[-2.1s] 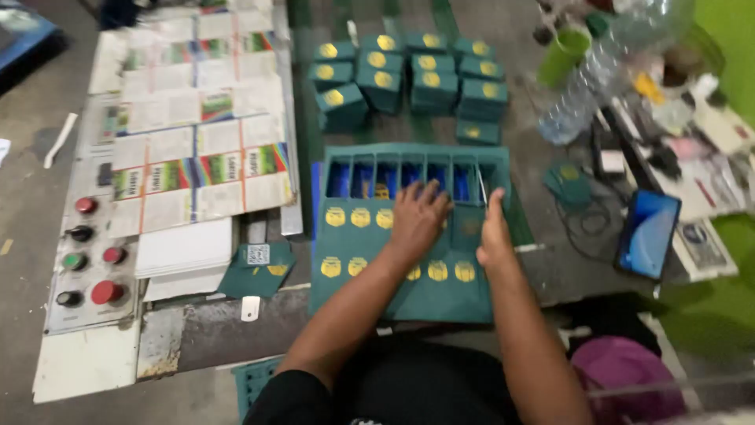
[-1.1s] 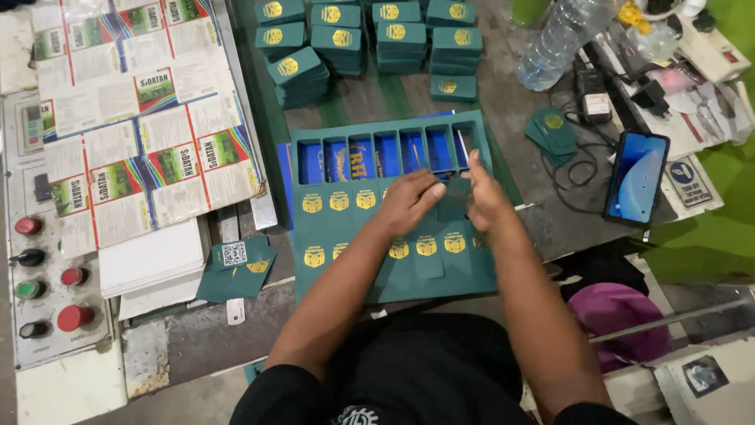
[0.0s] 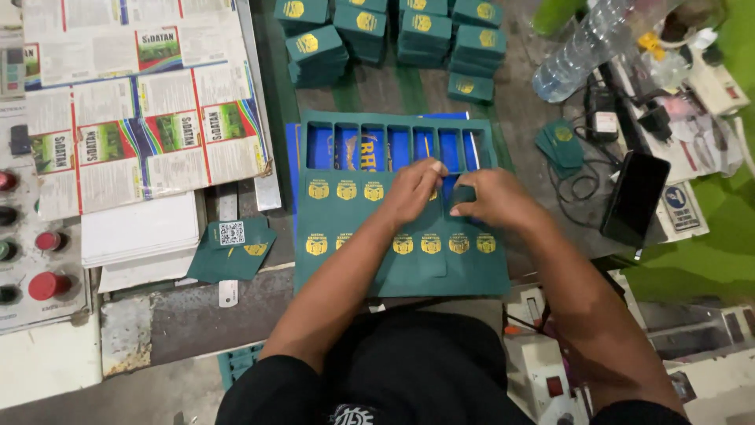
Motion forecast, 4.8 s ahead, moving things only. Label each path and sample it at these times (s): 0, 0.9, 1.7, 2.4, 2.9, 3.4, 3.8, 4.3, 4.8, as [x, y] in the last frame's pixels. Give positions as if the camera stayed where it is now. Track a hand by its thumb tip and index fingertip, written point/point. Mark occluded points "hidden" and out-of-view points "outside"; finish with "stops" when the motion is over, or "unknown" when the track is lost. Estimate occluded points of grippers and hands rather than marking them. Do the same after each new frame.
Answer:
stack of green cards with gold logo: [464, 195] [497, 213] [418, 239] [400, 234] [402, 244] [410, 268] [414, 284] [400, 299] [394, 303]
left hand: [440, 168]/[443, 181] [436, 175]/[435, 178] [407, 256]/[401, 227] [380, 261]/[373, 219] [381, 269]/[380, 228] [383, 264]/[382, 254] [381, 250]/[380, 266] [369, 246]/[386, 275] [381, 253]/[395, 283]
right hand: [454, 218]/[456, 192] [514, 212]/[506, 202] [421, 242]/[424, 222] [420, 250]/[413, 219] [426, 255]/[416, 229] [431, 283]/[427, 256] [429, 299]/[427, 274] [415, 325]/[408, 284] [421, 311]/[407, 283]

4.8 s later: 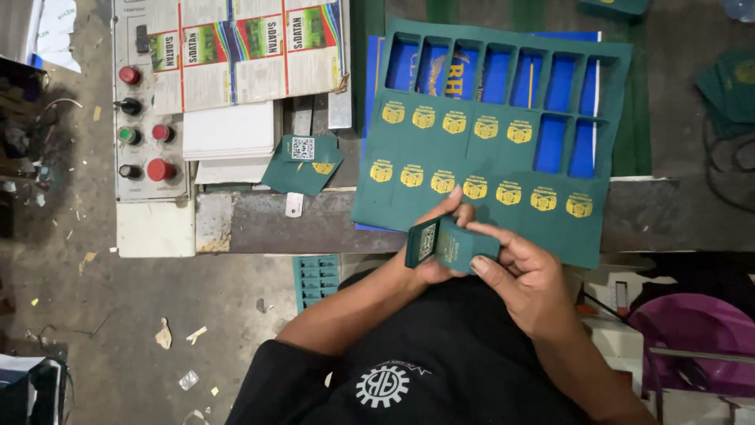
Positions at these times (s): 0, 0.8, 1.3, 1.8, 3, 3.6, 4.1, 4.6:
stack of green cards with gold logo: [451, 246] [445, 248] [443, 249] [440, 249] [436, 248] [433, 249] [475, 238] [499, 234]
left hand: [451, 189]/[458, 225] [453, 193]/[454, 228] [453, 191]/[452, 232] [453, 192]/[452, 234] [454, 195]/[453, 235] [455, 194]/[454, 235] [435, 187]/[448, 214] [486, 230]/[472, 213]
right hand: [477, 263]/[469, 229] [473, 264]/[464, 232] [472, 264]/[463, 232] [477, 261]/[464, 261] [484, 256]/[468, 256] [482, 256]/[473, 264] [498, 262]/[494, 237] [529, 241]/[527, 220]

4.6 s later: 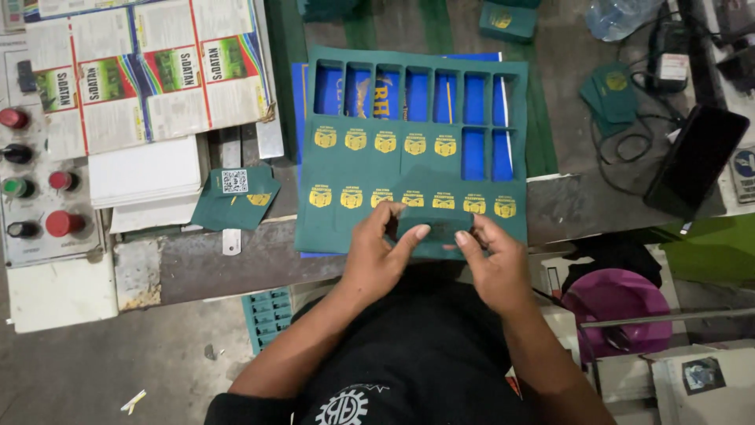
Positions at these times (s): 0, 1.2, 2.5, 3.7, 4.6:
stack of green cards with gold logo: [434, 231] [435, 209] outside outside outside
stack of green cards with gold logo: [445, 155] [445, 155] [445, 155] [445, 155] [420, 166]
stack of green die-cut sheets: [414, 155] [414, 155] [414, 155] [414, 155] [390, 166]
left hand: [420, 228]/[406, 213] [411, 215]/[405, 203] [361, 235]/[356, 221] [458, 115]/[452, 104] [461, 98]/[449, 94]
right hand: [460, 233]/[456, 214] [462, 222]/[459, 205] outside [477, 141]/[489, 121] [501, 92]/[477, 98]

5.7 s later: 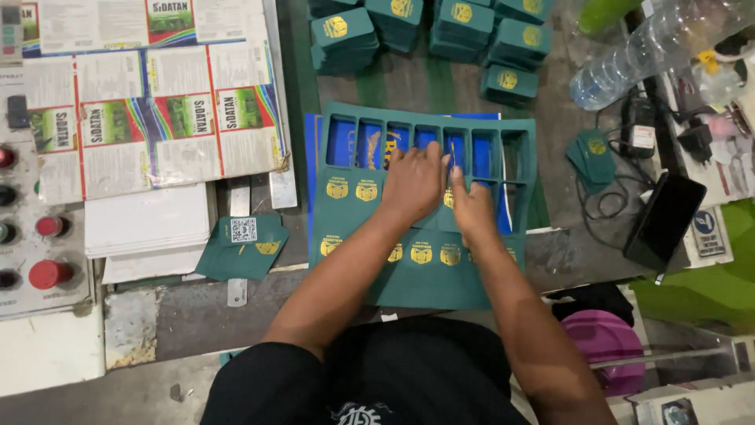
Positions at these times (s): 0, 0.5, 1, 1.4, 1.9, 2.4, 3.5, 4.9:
stack of green cards with gold logo: [449, 205] [464, 205] [456, 210] [454, 195] [464, 190] [409, 265] [405, 306] [398, 329]
left hand: [448, 160]/[435, 159] [443, 157]/[433, 157] [468, 186]/[445, 183] [452, 167]/[433, 176] [459, 169]/[448, 172] [393, 276]/[396, 247] [365, 269]/[371, 287] [390, 274]/[401, 310]
right hand: [456, 171]/[452, 193] [477, 168]/[452, 188] [471, 167]/[455, 194] [474, 188]/[468, 197] [464, 205]/[473, 180] [426, 281]/[421, 253] [423, 325]/[423, 289] [420, 338]/[409, 319]

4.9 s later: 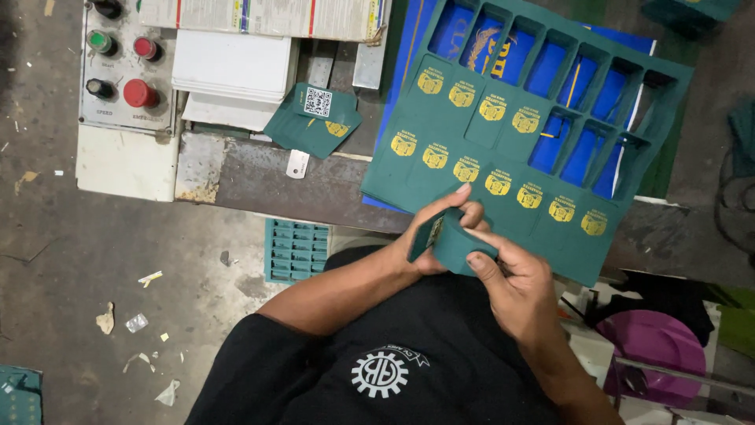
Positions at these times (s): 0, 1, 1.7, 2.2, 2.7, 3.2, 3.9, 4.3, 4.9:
stack of green cards with gold logo: [451, 241] [445, 241] [442, 242] [440, 242] [441, 242] [447, 240] [506, 211] [506, 211] [519, 199]
left hand: [464, 185]/[461, 225] [460, 185]/[458, 225] [461, 185]/[458, 228] [461, 182]/[456, 228] [461, 183]/[456, 231] [460, 181]/[460, 226] [478, 218]/[488, 184] [478, 219]/[482, 189] [510, 222]/[508, 201]
right hand: [471, 256]/[466, 236] [477, 250]/[469, 246] [480, 249]/[468, 247] [481, 249]/[469, 249] [486, 247]/[469, 249] [493, 246]/[479, 250] [524, 227]/[536, 199] [532, 229]/[548, 194] [545, 223]/[551, 199]

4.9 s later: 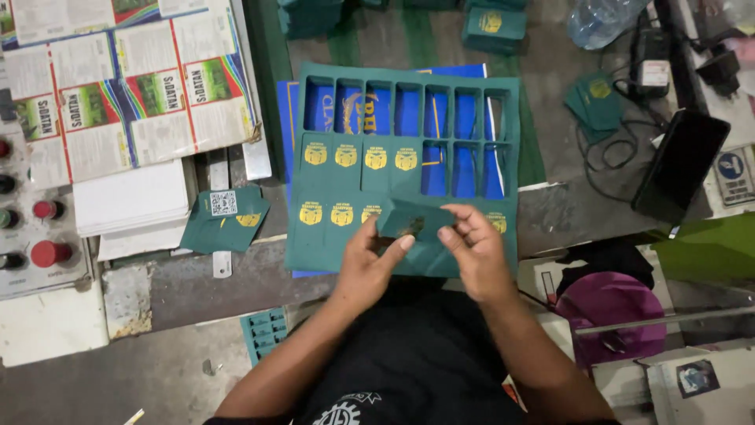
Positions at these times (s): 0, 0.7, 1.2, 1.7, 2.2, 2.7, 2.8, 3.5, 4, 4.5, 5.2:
stack of green cards with gold logo: [415, 221] [459, 184] outside [508, 7] [521, 4] stops
stack of green cards with gold logo: [405, 169] [405, 169] [405, 169] [405, 169] [405, 169] [423, 156] [424, 155] [433, 161] [426, 166] [435, 174] [410, 156]
left hand: [409, 243]/[404, 226] [391, 237]/[375, 203] [348, 257]/[341, 238] [367, 239]/[361, 217] [395, 134]/[393, 126] [400, 131]/[396, 121] [401, 131]/[395, 120] [403, 144]/[395, 109] [400, 118]/[390, 114] [422, 154]/[401, 146] [401, 136]/[396, 136]
right hand: [442, 232]/[441, 211] [482, 197]/[489, 175] outside/[544, 7] [532, 8]/[554, 11] [439, 149]/[440, 137] [434, 160]/[447, 142] [435, 159]/[445, 145] [433, 146]/[433, 153] [442, 122]/[428, 154] [446, 124]/[421, 150] [426, 162]/[428, 140]

